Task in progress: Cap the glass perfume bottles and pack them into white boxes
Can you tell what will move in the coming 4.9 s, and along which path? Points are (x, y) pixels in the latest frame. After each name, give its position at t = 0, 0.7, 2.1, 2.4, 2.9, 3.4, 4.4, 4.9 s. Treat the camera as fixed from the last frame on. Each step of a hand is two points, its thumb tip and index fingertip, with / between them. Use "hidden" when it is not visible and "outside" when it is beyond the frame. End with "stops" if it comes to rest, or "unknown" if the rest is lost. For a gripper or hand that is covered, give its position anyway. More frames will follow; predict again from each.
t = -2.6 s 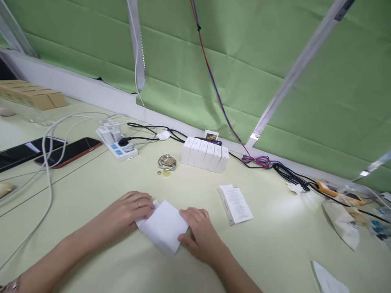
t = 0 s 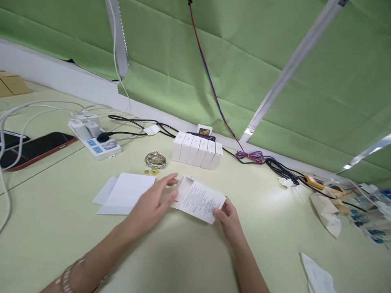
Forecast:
white folded cardboard insert: (127, 194) (129, 195) hidden (121, 250) (144, 262) (124, 227) (103, 213) (103, 213)
white box with yellow flower picture: (200, 200) (200, 202) (198, 203) (198, 203) (198, 203) (197, 203) (189, 206) (189, 214)
left hand: (174, 188)/(174, 176) (146, 199)/(145, 193) unknown
right hand: (213, 207)/(213, 199) (214, 206)/(214, 199) (213, 207)/(214, 202) (213, 206)/(214, 202) (212, 207)/(213, 202) (212, 206)/(213, 202) (207, 212)/(206, 200) (209, 220)/(205, 204)

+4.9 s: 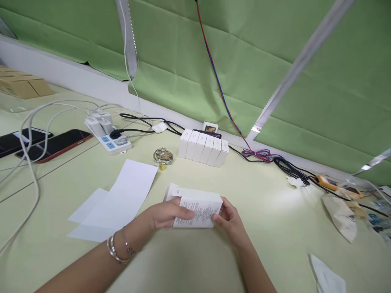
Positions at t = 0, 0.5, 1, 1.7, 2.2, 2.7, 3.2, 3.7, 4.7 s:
white folded cardboard insert: (116, 202) (116, 202) (116, 202) (116, 202) (116, 202) (116, 202) (116, 202) (116, 207) (102, 208)
white box with yellow flower picture: (194, 208) (193, 208) (198, 201) (201, 202) (199, 202) (202, 196) (203, 205) (146, 191) (149, 184)
left hand: (198, 216)/(215, 210) (188, 217)/(212, 205) (191, 183)/(194, 189) (197, 189)/(194, 196) (194, 187)/(192, 190) (189, 186)/(203, 189) (185, 204)/(190, 190) (117, 218)/(123, 197) (110, 178)/(104, 160)
right hand: (214, 215)/(210, 200) (211, 211)/(210, 201) (231, 210)/(215, 219) (215, 213)/(220, 187) (208, 212)/(213, 193) (211, 213)/(206, 210) (215, 207)/(209, 202) (176, 183)/(175, 186) (168, 180)/(162, 191)

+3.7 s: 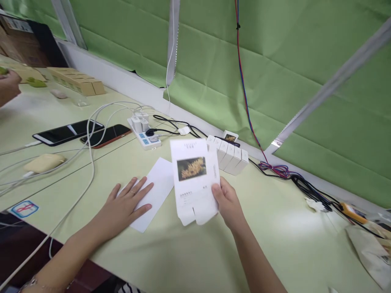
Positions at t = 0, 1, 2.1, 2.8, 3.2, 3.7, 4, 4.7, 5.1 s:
white folded cardboard insert: (148, 194) (138, 191) (170, 189) stops
white box with yellow flower picture: (194, 181) (183, 177) (154, 196) (150, 188) (158, 180) (163, 177) (183, 175) stops
white box with green flower picture: (210, 142) (210, 142) (210, 142) (210, 142) (210, 142) (210, 142) (210, 142) (209, 137) (226, 193)
left hand: (148, 203)/(152, 186) (149, 168)/(143, 152) (132, 175)/(138, 165) (151, 193)/(153, 178) (155, 179)/(149, 168) (162, 180)/(153, 168) (175, 161)/(161, 146) (216, 135)/(217, 127) (236, 200)/(216, 165)
right hand: (209, 180)/(203, 183) (194, 177)/(187, 186) (171, 190)/(174, 193) (167, 207)/(168, 190) (167, 198)/(172, 182) (173, 191)/(178, 179) (191, 194)/(190, 176) (236, 204)/(229, 197) (221, 218)/(237, 197)

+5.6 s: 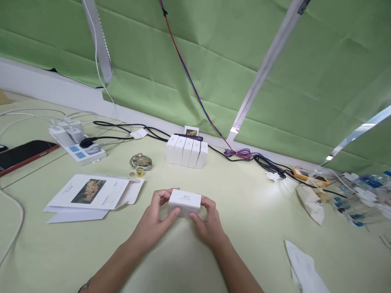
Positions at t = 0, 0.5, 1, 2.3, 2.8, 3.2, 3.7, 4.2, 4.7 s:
white box with green flower picture: (185, 203) (185, 211) (186, 210) (195, 205) (217, 187) stops
round glass perfume bottle: hidden hidden hidden (193, 202) (174, 214) (181, 215) (177, 220) stops
small silver bottle cap: hidden hidden hidden (185, 198) (172, 203) (178, 208) (175, 202) (164, 187) (158, 177)
left hand: (177, 205)/(171, 201) (184, 204)/(185, 199) (166, 203)/(178, 197) (173, 197)/(188, 193) (168, 203)/(175, 203) (177, 214)/(186, 207) (170, 201)/(182, 203) (171, 174)/(169, 169) (180, 202)/(172, 200)
right hand: (193, 213)/(197, 201) (187, 227)/(189, 200) (193, 221)/(203, 215) (199, 217)/(209, 207) (214, 195)/(232, 184) (182, 223)/(194, 202) (173, 228)/(174, 218) stops

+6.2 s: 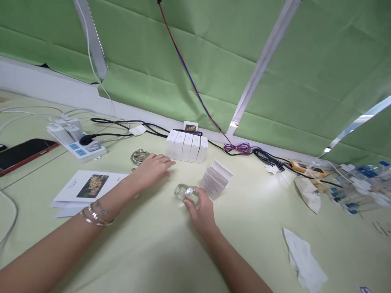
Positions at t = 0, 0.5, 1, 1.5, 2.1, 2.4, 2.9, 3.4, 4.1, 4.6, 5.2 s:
white box with green flower picture: (216, 180) (216, 180) (216, 180) (191, 201) (189, 209) (188, 211) (189, 212) (187, 215) (179, 216) (178, 218) (182, 225)
round glass perfume bottle: (186, 194) (167, 162) stops
white folded cardboard insert: hidden hidden hidden hidden (116, 197) (96, 223) (57, 275) (38, 269) (30, 262) stops
left hand: (171, 172)/(173, 165) (161, 185)/(160, 179) (157, 184)/(161, 182) (172, 195)/(174, 184) (81, 193)/(74, 202) unknown
right hand: (185, 199)/(187, 188) (165, 159)/(168, 155) (205, 181)/(222, 166) (195, 207)/(192, 198) (200, 206)/(190, 202) (199, 208)/(189, 203) (199, 209)/(190, 205) (198, 211)/(188, 205) (191, 226)/(188, 207) (182, 229)/(175, 211) (202, 212)/(182, 208)

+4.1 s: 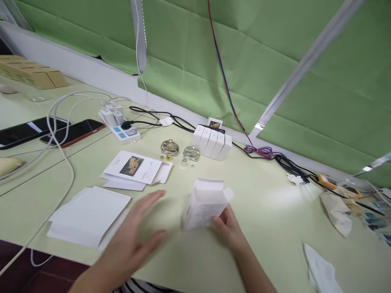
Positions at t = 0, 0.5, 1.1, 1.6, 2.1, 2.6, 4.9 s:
white box with green flower picture: (206, 204) (209, 205) (215, 212) (214, 204) (102, 214) (71, 232) (80, 211)
closed white perfume box: (198, 137) (198, 137) (198, 137) (198, 137) (198, 137) (198, 137) (215, 196)
left hand: (161, 223)/(161, 192) (186, 216)/(191, 205) (191, 226)/(198, 236) (189, 238)/(189, 247) (97, 230)/(46, 209) (84, 233)/(86, 223) unknown
right hand: (216, 216)/(211, 198) (211, 217)/(201, 199) (228, 205)/(206, 198) (220, 199)/(214, 192) (143, 210)/(148, 201) (101, 248)/(97, 227) (222, 208)/(207, 174)

